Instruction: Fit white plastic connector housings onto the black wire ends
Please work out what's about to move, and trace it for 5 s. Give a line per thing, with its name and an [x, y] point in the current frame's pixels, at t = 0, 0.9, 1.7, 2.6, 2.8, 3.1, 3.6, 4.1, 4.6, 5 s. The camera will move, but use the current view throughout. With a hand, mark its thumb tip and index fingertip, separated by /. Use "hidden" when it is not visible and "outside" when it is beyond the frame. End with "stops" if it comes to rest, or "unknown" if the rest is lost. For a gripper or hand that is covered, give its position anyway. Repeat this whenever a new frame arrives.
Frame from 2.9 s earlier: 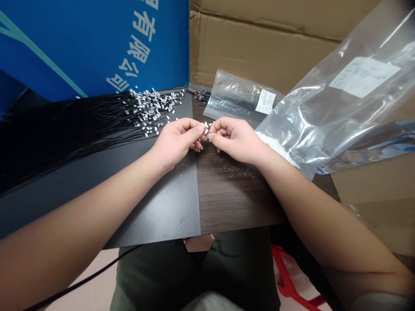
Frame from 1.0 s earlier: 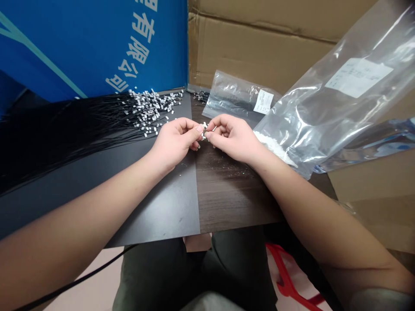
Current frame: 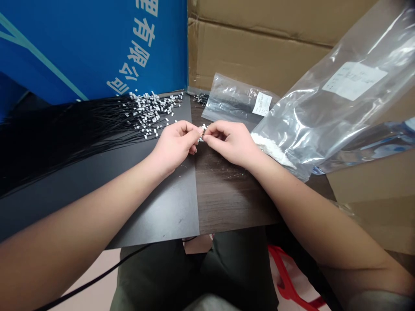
thin black wire: [204, 132] [199, 126] [206, 132] [205, 134] [219, 160] [226, 167] [231, 172] [236, 174] [235, 178] [234, 179]
white plastic connector housing: [202, 130] [203, 132] [204, 128] [203, 132] [203, 132] [202, 133] [208, 133] [206, 136] stops
left hand: [207, 129]/[198, 137] [212, 134]/[200, 142] [214, 128]/[205, 137] [209, 136]/[202, 142] [207, 139]/[202, 143] [208, 138]/[203, 143] [217, 136]/[207, 141] [211, 140]/[204, 143] [208, 146]/[205, 149] [209, 142]/[206, 144]
right hand: [205, 138]/[206, 142] [203, 132]/[198, 127] [207, 129]/[208, 131] [207, 131]/[201, 130] [205, 132]/[197, 133] [205, 132]/[203, 136] [207, 129]/[207, 130] [206, 131]/[208, 133] [204, 138]/[208, 145] [208, 138]/[211, 143]

